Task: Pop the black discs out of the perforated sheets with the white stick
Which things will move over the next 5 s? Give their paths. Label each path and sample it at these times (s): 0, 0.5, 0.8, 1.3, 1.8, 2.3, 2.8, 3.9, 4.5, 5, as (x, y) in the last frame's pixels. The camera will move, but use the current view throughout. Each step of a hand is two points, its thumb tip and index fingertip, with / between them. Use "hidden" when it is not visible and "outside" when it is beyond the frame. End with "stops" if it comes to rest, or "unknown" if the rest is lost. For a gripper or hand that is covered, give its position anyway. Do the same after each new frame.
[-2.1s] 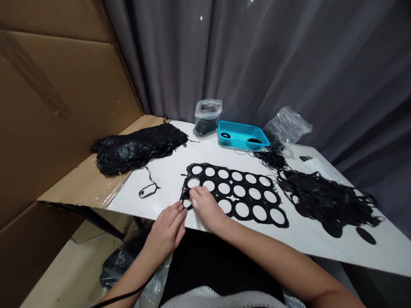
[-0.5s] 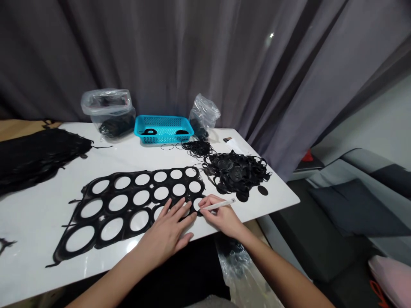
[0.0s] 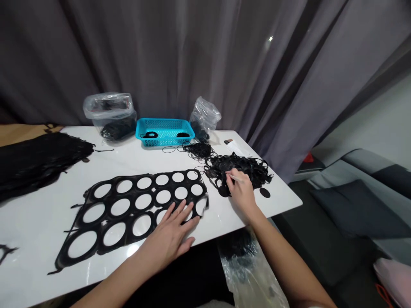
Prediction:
white stick: (234, 177) (213, 186) (212, 190) (209, 196) (212, 162) (205, 172) (197, 184) (189, 179) (202, 162) (195, 191)
bunch of thin black rubber rings: hidden hidden hidden (196, 191) (197, 168) (190, 175) (190, 174) (176, 179) (189, 171) (178, 196)
left hand: (191, 236)/(199, 220) (191, 216)/(196, 200) (191, 217)/(197, 200) (190, 217)/(197, 199) (189, 209)/(193, 193) (188, 205)/(192, 189) (188, 205)/(191, 189) (175, 206)/(179, 189) (174, 211)/(179, 197) (174, 222)/(180, 205)
right hand: (225, 178)/(221, 181) (199, 192)/(199, 195) (198, 195)/(198, 198) (198, 199)/(195, 201) (202, 166)/(206, 171) (193, 177)/(193, 180) (194, 177)/(192, 180) (178, 185)/(178, 187) (192, 168)/(196, 172) (183, 198)/(185, 202)

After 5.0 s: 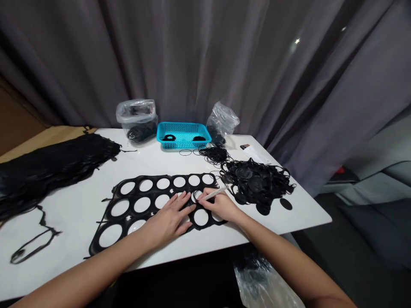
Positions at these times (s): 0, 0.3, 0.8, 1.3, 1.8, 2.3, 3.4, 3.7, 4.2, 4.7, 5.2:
white stick: (213, 194) (207, 206) (229, 176) (222, 204) (219, 220) (220, 223) (232, 191) (248, 183) (228, 207) (227, 233) (222, 194)
bunch of thin black rubber rings: (196, 198) (195, 199) (215, 179) (202, 217) (200, 222) (200, 224) (217, 191) (221, 193) (203, 226) (203, 236) (220, 201)
left hand: (191, 223)/(197, 207) (189, 223)/(198, 206) (189, 232)/(199, 215) (191, 250)/(200, 231) (194, 256)/(201, 233) (194, 256)/(201, 233) (193, 255)/(200, 234) (194, 258)/(201, 234) (198, 225)/(197, 205) (190, 228)/(196, 205) (176, 240)/(182, 229)
right hand: (201, 200)/(202, 204) (198, 207)/(197, 210) (221, 176)/(223, 180) (209, 210)/(213, 215) (204, 226)/(206, 231) (204, 228)/(206, 234) (226, 187)/(223, 189) (226, 189)/(234, 193) (211, 219)/(215, 214) (225, 245)/(223, 239) (227, 201)/(230, 200)

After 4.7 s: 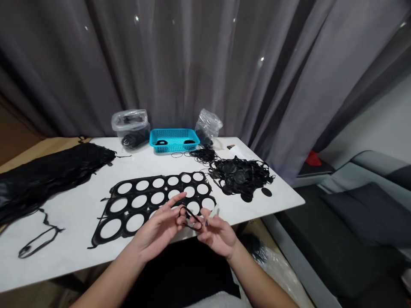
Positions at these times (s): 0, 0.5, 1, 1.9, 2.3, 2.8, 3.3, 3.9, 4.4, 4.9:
white stick: (212, 214) (206, 184) (214, 166) (220, 196) (236, 192) (235, 194) (234, 208) (221, 201) (213, 192) (214, 190)
bunch of thin black rubber rings: (192, 217) (205, 190) (206, 171) (181, 217) (178, 224) (178, 226) (180, 219) (184, 212) (187, 208) (196, 200)
left hand: (180, 210)/(185, 195) (170, 225)/(175, 217) (164, 240)/(170, 225) (161, 192)/(193, 193) (151, 193)/(194, 192) (146, 194)/(193, 194) (150, 193)/(190, 191) (158, 196)/(188, 197) (158, 196)/(185, 197) (169, 239)/(173, 224)
right hand: (209, 222)/(209, 221) (211, 188)/(214, 188) (207, 169)/(210, 170) (190, 203)/(198, 209) (202, 198)/(209, 202) (203, 198)/(210, 204) (199, 219)/(207, 224) (191, 212)/(198, 217) (196, 198)/(199, 198) (199, 196)/(204, 197)

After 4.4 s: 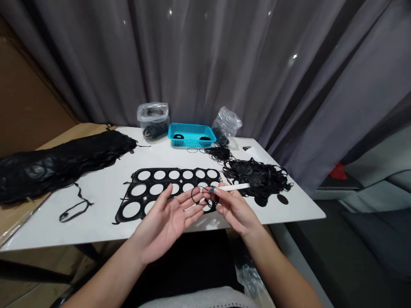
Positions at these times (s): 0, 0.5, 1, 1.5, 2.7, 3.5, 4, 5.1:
white stick: (231, 187) (230, 186) (206, 203) (203, 203) (199, 200) (199, 170) (198, 174) (192, 163)
bunch of thin black rubber rings: (204, 198) (211, 193) (189, 210) (195, 196) (187, 193) (185, 175) (185, 176) (181, 175)
left hand: (178, 184)/(203, 188) (182, 226)/(186, 212) (182, 231)/(187, 217) (183, 231)/(187, 217) (186, 209)/(187, 196) (184, 195)/(185, 182) (184, 197)/(185, 182) (176, 169)/(177, 163)
right hand: (213, 190)/(216, 191) (214, 189)/(219, 191) (192, 209)/(193, 213) (203, 194)/(198, 196) (189, 199)/(189, 202) (188, 177)/(192, 178) (188, 179)/(190, 182) (181, 170)/(188, 170)

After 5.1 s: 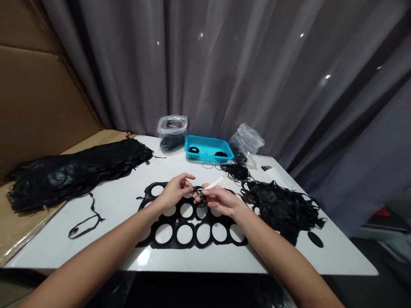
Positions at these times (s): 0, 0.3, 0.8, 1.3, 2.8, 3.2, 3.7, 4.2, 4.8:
white stick: (214, 184) (211, 179) (200, 189) (219, 159) (190, 167) (171, 181) (167, 188) (162, 196) (163, 198)
bunch of thin black rubber rings: (200, 195) (199, 183) (187, 195) (208, 167) (188, 170) (156, 193) (151, 194) (153, 193) (147, 213)
left hand: (194, 187)/(195, 180) (186, 206)/(187, 200) (182, 216)/(186, 201) (182, 216)/(186, 202) (171, 218)/(170, 204) (164, 218)/(160, 205) (163, 220)/(159, 206) (163, 220)/(160, 205) (151, 241)/(149, 226)
right hand: (202, 192)/(209, 191) (196, 185)/(202, 186) (189, 196)/(193, 199) (208, 166)/(210, 168) (189, 169)/(187, 172) (161, 192)/(166, 193) (156, 198)/(160, 199) (163, 191)/(162, 193) (152, 212)/(158, 212)

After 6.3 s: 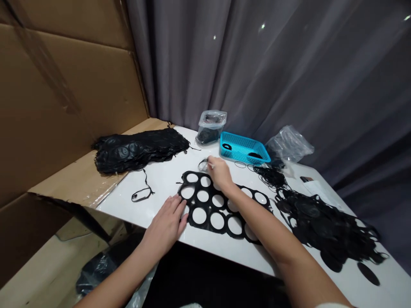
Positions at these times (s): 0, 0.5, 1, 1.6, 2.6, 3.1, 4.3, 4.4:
white stick: (211, 164) (219, 192) (218, 197) (213, 192) (236, 200) (228, 206) (240, 224) (238, 225)
bunch of thin black rubber rings: (204, 165) (202, 197) (203, 196) (205, 183) (219, 199) (218, 199) (220, 220) (220, 220)
left hand: (187, 215)/(188, 203) (202, 220)/(203, 206) (201, 219)/(203, 205) (200, 218)/(202, 206) (214, 221)/(218, 207) (213, 221)/(219, 208) (211, 247)/(217, 232) (211, 247)/(218, 232)
right hand: (208, 170)/(206, 172) (206, 199)/(212, 203) (206, 202)/(211, 206) (212, 187)/(210, 191) (223, 204)/(228, 207) (227, 197)/(226, 200) (223, 228)/(229, 233) (222, 227)/(229, 234)

